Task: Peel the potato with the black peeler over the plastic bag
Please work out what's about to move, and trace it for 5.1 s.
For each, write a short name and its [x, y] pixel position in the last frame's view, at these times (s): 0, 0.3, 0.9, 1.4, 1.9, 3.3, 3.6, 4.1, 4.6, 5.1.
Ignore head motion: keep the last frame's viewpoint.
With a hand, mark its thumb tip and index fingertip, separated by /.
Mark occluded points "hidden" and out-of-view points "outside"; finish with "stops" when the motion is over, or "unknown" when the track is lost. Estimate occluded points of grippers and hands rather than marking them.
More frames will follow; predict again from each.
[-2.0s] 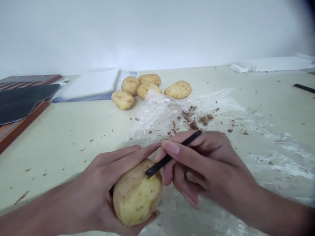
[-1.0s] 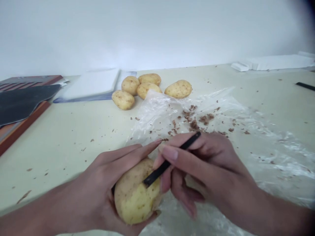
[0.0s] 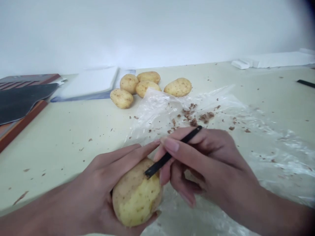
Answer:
partly peeled potato: [137, 193] [136, 193] [135, 198] [137, 194] [137, 196] hidden [140, 200] [140, 195] [138, 191] [136, 188]
thin black peeler: [174, 152] [174, 155] [187, 137] [174, 150] [184, 139] [177, 161] [182, 147] [180, 151] [188, 136] [174, 159]
left hand: [149, 217]/[163, 139] [167, 220]/[171, 145] [142, 225]/[157, 151] [150, 220]/[159, 151] [148, 228]/[159, 148] unknown
right hand: [166, 138]/[165, 168] [160, 136]/[165, 172] [168, 128]/[168, 165] [159, 143]/[169, 178] [165, 133]/[169, 173] [164, 143]/[167, 183] [164, 141]/[170, 181] [175, 149]/[173, 184] [165, 129]/[169, 163] [166, 142]/[163, 171]

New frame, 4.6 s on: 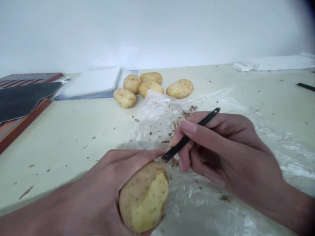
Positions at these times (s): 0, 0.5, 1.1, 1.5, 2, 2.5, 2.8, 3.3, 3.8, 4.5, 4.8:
partly peeled potato: [141, 188] [139, 184] [140, 182] [140, 181] [140, 179] [140, 179] [142, 178] [143, 183] stops
thin black peeler: [191, 135] [177, 157] [192, 131] [186, 148] [186, 143] [194, 126] [188, 133] [183, 154] [189, 128] [192, 130] [189, 132]
right hand: [170, 128]/[172, 161] [170, 140]/[167, 169] [162, 115]/[149, 145] [173, 149]/[172, 163] [173, 152]/[174, 166] [178, 129]/[172, 144] [171, 142]/[172, 160] [172, 140]/[172, 175] [174, 137]/[175, 155] [173, 138]/[174, 162] [169, 142]/[175, 168]

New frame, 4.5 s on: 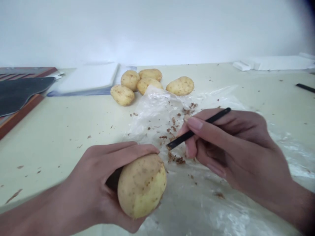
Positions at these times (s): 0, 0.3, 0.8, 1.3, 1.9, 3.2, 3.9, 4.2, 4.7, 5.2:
thin black peeler: [198, 128] [195, 132] [184, 153] [193, 128] [192, 137] [191, 133] [200, 129] [196, 131] [186, 145] [196, 129]
left hand: [147, 201]/[153, 151] [148, 201]/[153, 152] [145, 204]/[151, 151] [149, 203]/[155, 150] [149, 205]/[155, 152] [150, 205]/[154, 149] [150, 204]/[153, 149] [151, 204]/[155, 148] [150, 204]/[153, 149] [151, 207]/[156, 149]
right hand: [177, 137]/[177, 164] [173, 142]/[179, 170] [173, 137]/[173, 175] [177, 135]/[180, 158] [176, 137]/[180, 176] [187, 102]/[166, 137] [184, 127]/[180, 158] [177, 128]/[179, 159] [175, 132]/[173, 163] [185, 100]/[162, 133]

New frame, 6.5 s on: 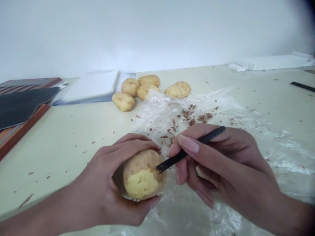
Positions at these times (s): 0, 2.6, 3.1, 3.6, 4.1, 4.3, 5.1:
partly peeled potato: [144, 174] [144, 180] [144, 181] [143, 183] [140, 173] [141, 174] [141, 185]
thin black peeler: [191, 149] [183, 152] [181, 155] [177, 158] [207, 115] [210, 131] [210, 140]
left hand: [156, 194]/[158, 146] [152, 201]/[155, 154] [150, 200]/[151, 159] [150, 204]/[153, 157] [151, 187]/[150, 135] [149, 191]/[140, 126] [154, 196]/[168, 135]
right hand: [179, 141]/[172, 162] [195, 167]/[167, 171] [162, 152]/[171, 180] [166, 147]/[164, 189] [196, 110]/[186, 123] [196, 132]/[178, 137] [192, 138]/[177, 139]

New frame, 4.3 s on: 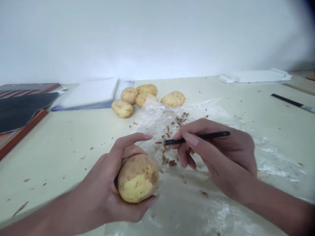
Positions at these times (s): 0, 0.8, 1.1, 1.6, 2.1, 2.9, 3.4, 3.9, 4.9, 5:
partly peeled potato: [138, 178] [139, 188] [138, 184] [131, 175] [136, 168] [136, 164] stops
thin black peeler: [197, 138] [196, 146] [198, 136] [189, 131] [188, 136] [185, 138] stops
left hand: [146, 194]/[139, 133] [150, 198]/[163, 141] [150, 195]/[161, 139] [148, 198]/[153, 127] [152, 197]/[149, 148] [136, 218]/[140, 130] [2, 108]/[49, 179] [79, 104]/[82, 133] [145, 192]/[143, 140] [147, 188]/[143, 141]
right hand: [186, 139]/[172, 143] [182, 144]/[170, 145] [186, 137]/[173, 140] [181, 121]/[176, 137] [177, 127]/[171, 141] [173, 129]/[170, 143] unknown

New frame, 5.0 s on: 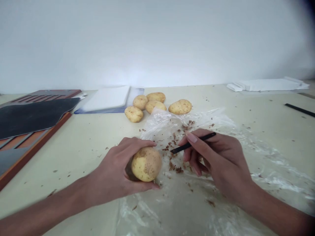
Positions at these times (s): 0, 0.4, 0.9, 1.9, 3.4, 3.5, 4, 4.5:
partly peeled potato: [147, 164] [143, 168] [139, 166] [142, 166] stops
thin black peeler: [193, 143] [184, 161] [162, 153] [170, 150] [175, 143] [171, 147] [176, 139] [175, 139]
left hand: [157, 187]/[154, 144] [155, 188]/[153, 151] [152, 184]/[150, 151] [152, 175]/[148, 150] [153, 173]/[148, 147] [153, 173]/[148, 147] [150, 172]/[146, 146] [152, 172]/[148, 148]
right hand: [183, 135]/[178, 147] [174, 159]/[167, 166] [155, 150]/[151, 161] [163, 144]/[156, 148] [168, 144]/[160, 148] [166, 147]/[159, 149] [167, 141]/[161, 148] [167, 149]/[162, 155]

